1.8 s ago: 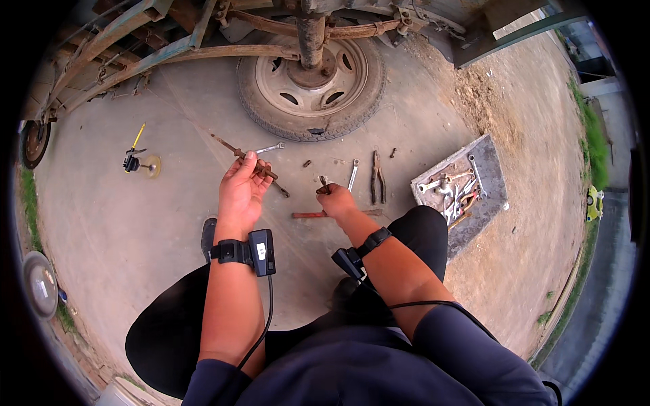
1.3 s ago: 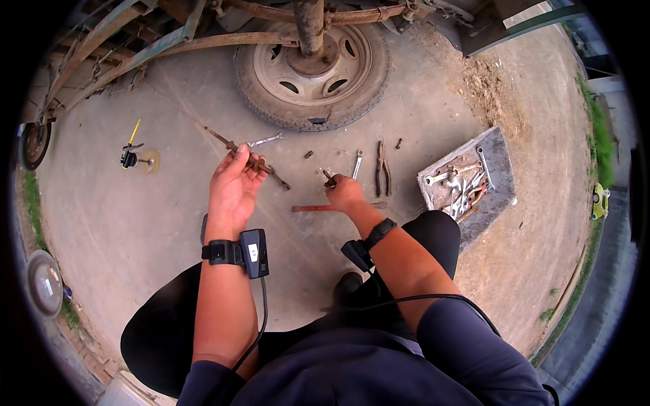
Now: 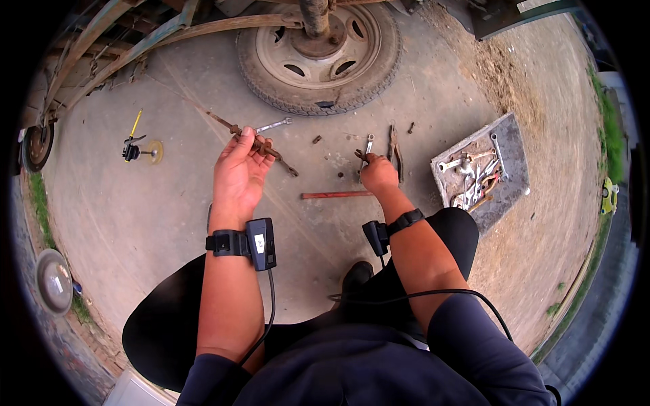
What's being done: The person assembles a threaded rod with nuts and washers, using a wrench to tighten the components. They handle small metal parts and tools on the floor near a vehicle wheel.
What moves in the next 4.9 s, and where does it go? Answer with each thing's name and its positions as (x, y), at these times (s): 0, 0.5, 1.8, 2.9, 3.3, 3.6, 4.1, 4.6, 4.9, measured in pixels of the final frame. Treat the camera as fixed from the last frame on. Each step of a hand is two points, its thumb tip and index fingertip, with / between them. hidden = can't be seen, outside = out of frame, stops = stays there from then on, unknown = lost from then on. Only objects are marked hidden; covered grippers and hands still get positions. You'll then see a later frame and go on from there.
dark open-end wrench: (365, 157) (385, 158) (355, 155) stops
silver hex nut: hidden hidden hidden hidden hidden hidden hidden (328, 158) (313, 145)
small dark washer: hidden hidden hidden hidden hidden hidden hidden (323, 157) (303, 142)
left hand: (246, 130)/(252, 134) (247, 129)/(251, 133) (245, 127)/(251, 132) (247, 129)/(253, 133) (247, 129)/(253, 132) (246, 129)/(252, 133) (247, 130)/(253, 134) (250, 127)/(254, 132) (256, 120)/(260, 126)
right hand: (369, 166)/(366, 159) (375, 161)/(369, 149) (358, 177)/(363, 171) (359, 181)/(365, 173) (358, 181)/(362, 175) (355, 183)/(361, 177) (353, 185)/(359, 178) (329, 161)/(328, 159) (318, 147)/(307, 139)

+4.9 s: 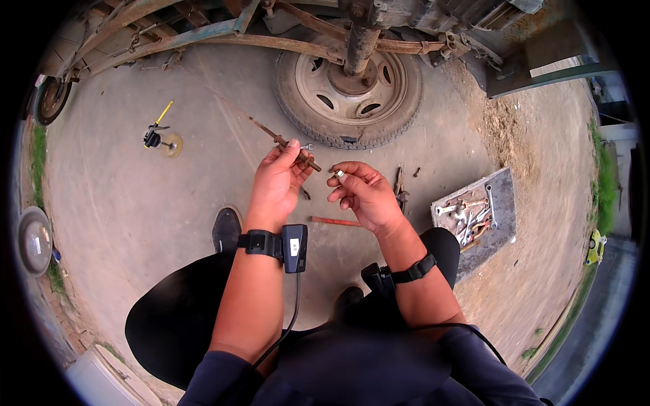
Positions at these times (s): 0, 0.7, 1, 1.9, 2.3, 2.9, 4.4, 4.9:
silver hex nut: (339, 175) (347, 170) (348, 170) (343, 171) (340, 171) (338, 170) (328, 169) (326, 166)
right hand: (344, 178)/(335, 168) (352, 172)/(340, 159) (351, 169)/(344, 160) (344, 173)/(343, 166) (340, 175)/(340, 168) (338, 172)/(339, 164) (325, 172)/(334, 169) (327, 166)/(333, 175)

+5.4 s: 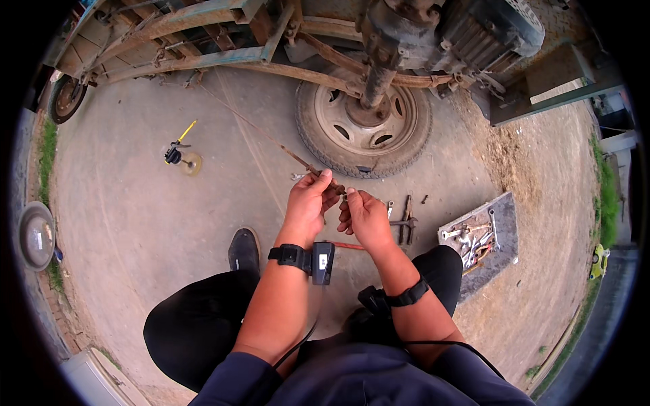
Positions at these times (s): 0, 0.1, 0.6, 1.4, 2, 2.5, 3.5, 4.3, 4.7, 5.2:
right hand: (348, 191)/(344, 207) (347, 192)/(342, 206) (346, 202)/(355, 203) (344, 202)/(350, 192) (346, 204)/(351, 197) (345, 201)/(349, 198) (349, 191)/(347, 209) (343, 194)/(354, 203) (342, 192)/(355, 201) (341, 196)/(355, 194)

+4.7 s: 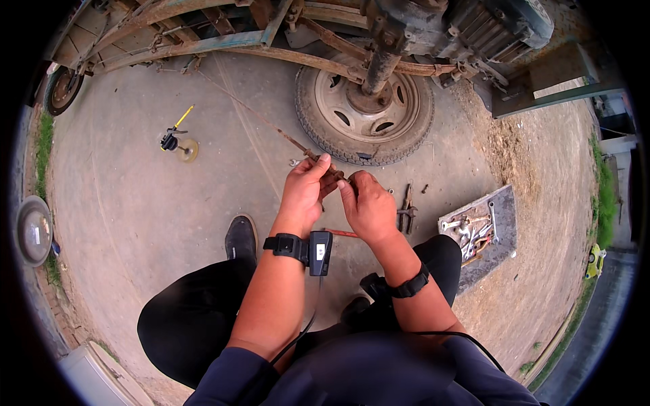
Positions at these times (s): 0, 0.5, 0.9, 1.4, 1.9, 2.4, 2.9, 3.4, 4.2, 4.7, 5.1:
silver hex nut: (345, 182) (343, 183) (346, 181) (345, 178) (348, 182) (366, 191) (355, 183) (348, 181) stops
right hand: (343, 179)/(355, 188) (341, 182)/(355, 181) (342, 180)/(352, 180) (339, 187)/(346, 185) (343, 183)/(351, 182) (369, 183)/(356, 181) (351, 189)/(351, 177) (347, 189)/(353, 176) stops

